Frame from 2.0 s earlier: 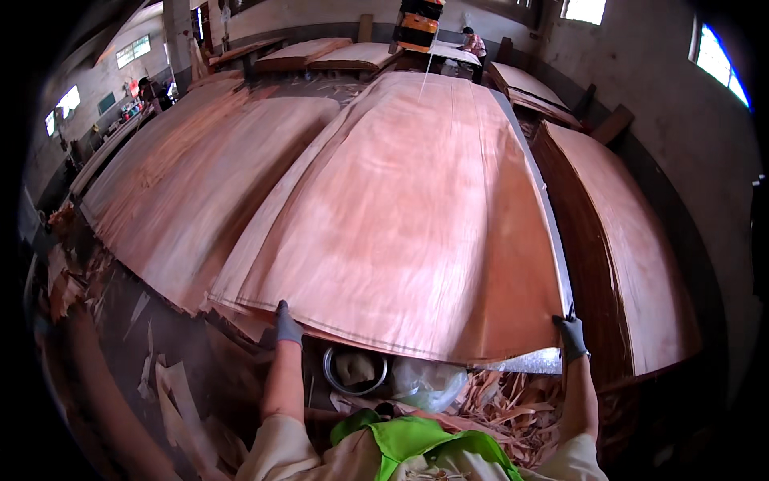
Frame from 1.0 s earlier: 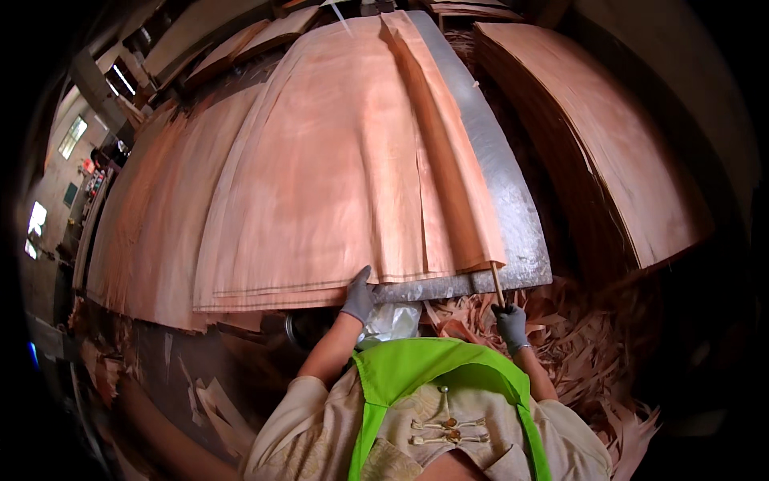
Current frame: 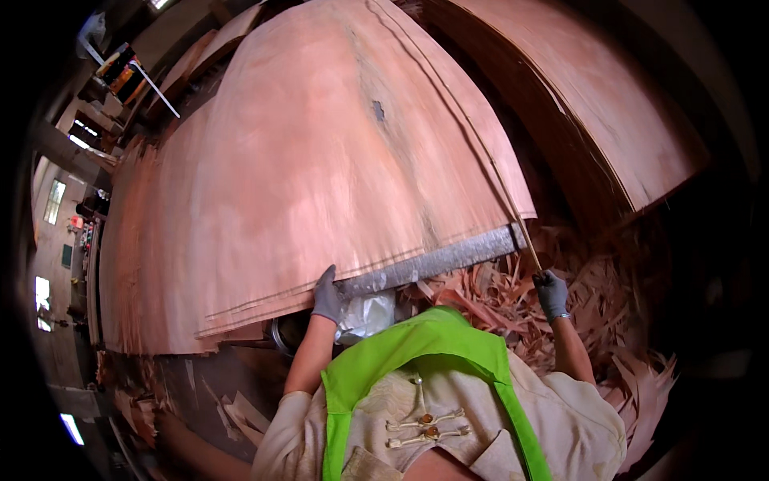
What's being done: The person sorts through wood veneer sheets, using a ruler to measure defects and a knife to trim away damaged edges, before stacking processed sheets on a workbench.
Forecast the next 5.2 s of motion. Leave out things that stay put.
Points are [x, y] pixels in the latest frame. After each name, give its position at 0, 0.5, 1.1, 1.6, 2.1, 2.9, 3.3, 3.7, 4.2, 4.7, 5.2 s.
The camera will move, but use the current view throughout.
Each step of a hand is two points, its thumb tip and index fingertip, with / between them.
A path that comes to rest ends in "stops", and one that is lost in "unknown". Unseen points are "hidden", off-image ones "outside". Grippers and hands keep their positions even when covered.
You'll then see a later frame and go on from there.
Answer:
large pink veneer sheet: [342, 150] [340, 162] [313, 144] stops
long thin bamboo stick: [469, 126] [370, 171] [243, 165] [244, 191] stops
small dark knife: hidden hidden hidden [470, 448] [476, 445] [556, 465] outside outside [528, 463] [572, 459] [580, 420]
wide pink veneer piece: hidden hidden hidden hidden [595, 470] [601, 474] outside hidden outside [618, 466] [666, 214]
left hand: [335, 270]/[343, 268] [361, 278]/[367, 272] [277, 278]/[259, 269] [356, 278]/[347, 254] [351, 265]/[346, 245] [477, 297]/[482, 284] [519, 308]/[526, 297] [580, 421]/[575, 420] [620, 454]/[620, 451] [621, 437]/[630, 428] [651, 125]/[653, 124]
right hand: [536, 277]/[542, 278] [441, 294]/[443, 287] [470, 340]/[473, 341] [469, 447]/[465, 449] [476, 445]/[472, 446] [561, 460]/[559, 459] outside outside [524, 467]/[530, 461] [585, 463]/[579, 451] [583, 411]/[579, 409]

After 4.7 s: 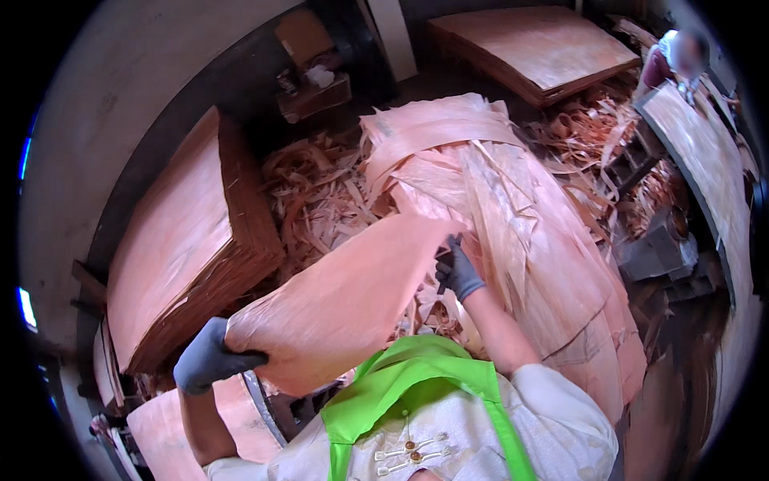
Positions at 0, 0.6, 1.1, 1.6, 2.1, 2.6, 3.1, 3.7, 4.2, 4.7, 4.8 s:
small dark knife: [451, 255] [409, 258] [269, 296] [171, 318] [151, 313] [98, 330] [78, 381] [90, 415] [138, 424] [159, 415] [161, 415]
wide pink veneer piece: [342, 295] [170, 294] [125, 303] [112, 353] [116, 343] [137, 364] [121, 396] [125, 416] [126, 428] [159, 436] [164, 438]
left hand: [263, 361]/[261, 344] [127, 330]/[128, 319] [132, 302]/[131, 300] [120, 369]/[121, 369] [122, 372]/[122, 375] [165, 405]/[169, 407] [177, 387]/[182, 397] [181, 387]/[185, 389] [157, 437]/[156, 441] [196, 428]/[196, 444] [196, 436]/[197, 454]
right hand: [454, 233]/[439, 251] [399, 258]/[397, 267] [234, 259]/[222, 240] [176, 325]/[177, 325] [153, 322]/[150, 322] [102, 339]/[106, 339] [80, 384]/[83, 387] [94, 422]/[97, 422] [141, 430]/[143, 427] [160, 413]/[157, 417] [163, 413]/[160, 418]

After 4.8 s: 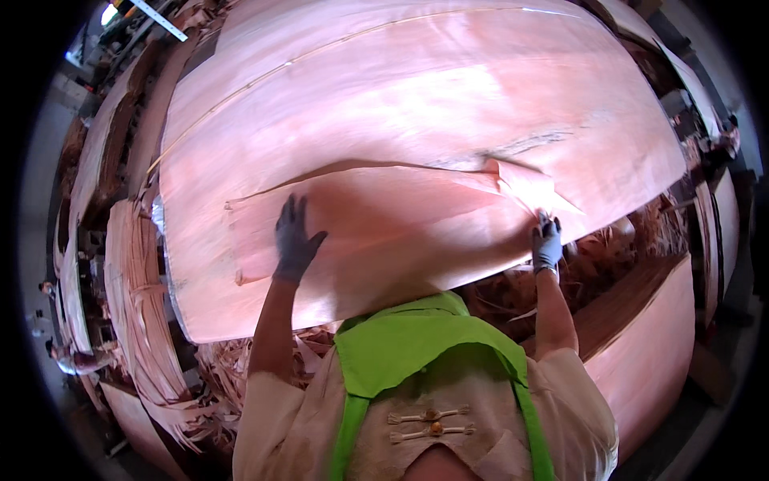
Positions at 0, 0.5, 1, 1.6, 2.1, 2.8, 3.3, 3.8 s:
small dark knife: [543, 222] [594, 205] [551, 201] [590, 162] [517, 205] [535, 201] [592, 21] [557, 137]
wide pink veneer piece: [390, 204] [412, 200] [434, 205] [464, 212] [422, 225] [435, 219] outside [380, 132]
left hand: [324, 232]/[303, 197] [341, 206]/[332, 170] [317, 205]/[318, 199] [311, 244]/[318, 231] [320, 256]/[325, 242] [287, 267]/[287, 256] [164, 138]/[164, 115] [287, 197]/[290, 181]
right hand: [536, 228]/[548, 213] [584, 206]/[584, 208] [560, 190]/[555, 188] [590, 148]/[587, 149] [516, 207]/[518, 192] [528, 179]/[530, 188] outside [548, 130]/[545, 125]

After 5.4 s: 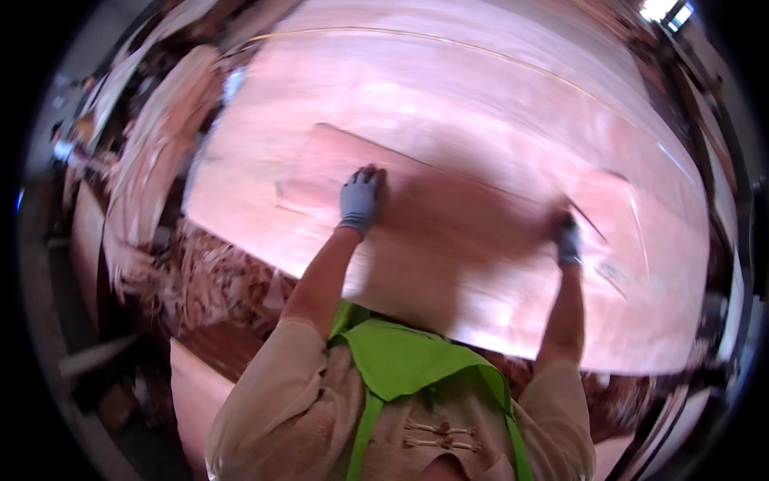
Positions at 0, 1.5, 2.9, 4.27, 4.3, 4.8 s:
small dark knife: [565, 219] [363, 177] [390, 214] [399, 187] [390, 188] [321, 177]
wide pink veneer piece: [451, 204] [431, 212] stops
left hand: [380, 187]/[383, 170] [325, 187]/[320, 165] [341, 186]/[335, 173] [308, 187]/[307, 175] [308, 186]/[307, 174] [313, 184]/[306, 159]
right hand: [562, 221]/[557, 220] [368, 183]/[372, 186] [393, 228]/[398, 217] [397, 196]/[402, 189] [386, 197]/[391, 191] [326, 185]/[333, 183]

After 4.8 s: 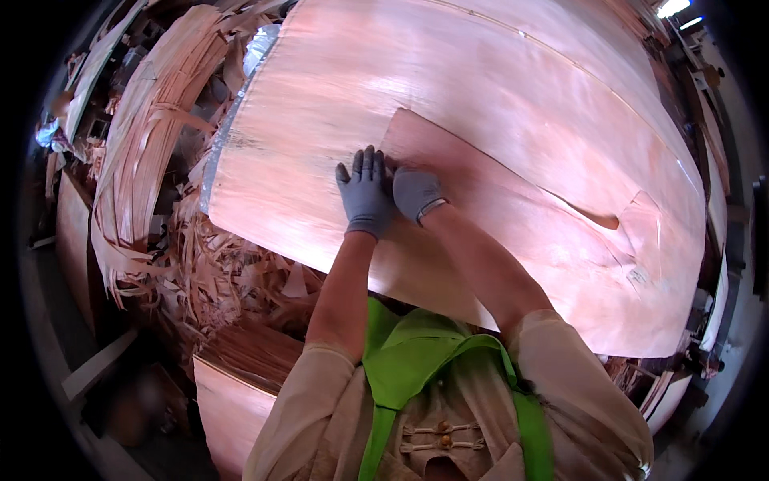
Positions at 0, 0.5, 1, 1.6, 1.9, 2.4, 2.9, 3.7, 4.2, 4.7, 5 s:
small dark knife: [394, 172] [435, 215] [544, 262] [619, 268] [628, 260] [593, 212] [596, 256] [593, 326] [530, 215] [531, 215] [504, 239]
wide pink veneer piece: [487, 198] [487, 198] [487, 198] [487, 198] [504, 234] [501, 226] [499, 221] [499, 209] stops
narrow veneer strip: hidden hidden hidden hidden hidden hidden hidden [500, 273] [482, 260] [447, 275] [417, 329]
left hand: [388, 181]/[378, 151] [425, 216]/[421, 188] [414, 215]/[426, 195] [409, 215]/[420, 194] [409, 215]/[423, 194] [412, 214]/[425, 193] [417, 214]/[429, 191] [426, 215]/[436, 191] [416, 224]/[429, 197] [379, 247]/[378, 242] [357, 304]/[352, 303]
right hand: [404, 182]/[408, 178] [439, 226]/[439, 224] [545, 264]/[544, 262] [629, 262]/[623, 265] [626, 264]/[630, 256] [603, 219]/[602, 206] [649, 352]/[647, 349] [581, 332]/[581, 331] [522, 230]/[527, 231] [523, 228]/[527, 230] [496, 255]/[494, 251]

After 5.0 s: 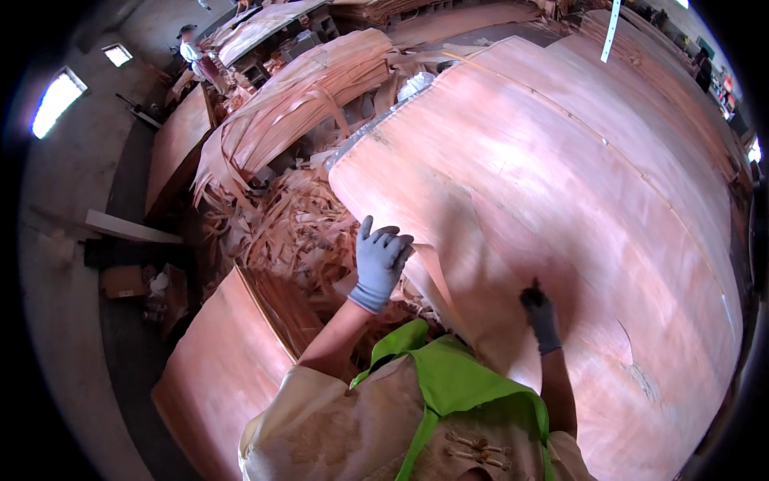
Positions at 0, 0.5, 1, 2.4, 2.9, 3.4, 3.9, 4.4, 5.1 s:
small dark knife: [535, 287] [462, 267] [406, 188] [472, 188] [465, 192] [462, 181] [397, 153] [398, 147] [390, 139]
narrow veneer strip: [441, 286] [428, 251] [397, 180] [427, 170] [428, 168] [431, 167] [410, 185] [421, 197] [415, 197]
left hand: [411, 247]/[409, 239] [398, 210]/[395, 203] [342, 190]/[336, 152] [372, 144]/[372, 134] [374, 137]/[373, 125] [374, 142]/[378, 138] [377, 151]/[380, 141] stops
right hand: [523, 298]/[523, 295] [437, 274]/[462, 241] [393, 201]/[395, 207] [464, 192]/[465, 195] [460, 196]/[466, 197] [455, 190]/[466, 182] [401, 156]/[404, 158] [401, 150]/[405, 150] [397, 142]/[401, 144]

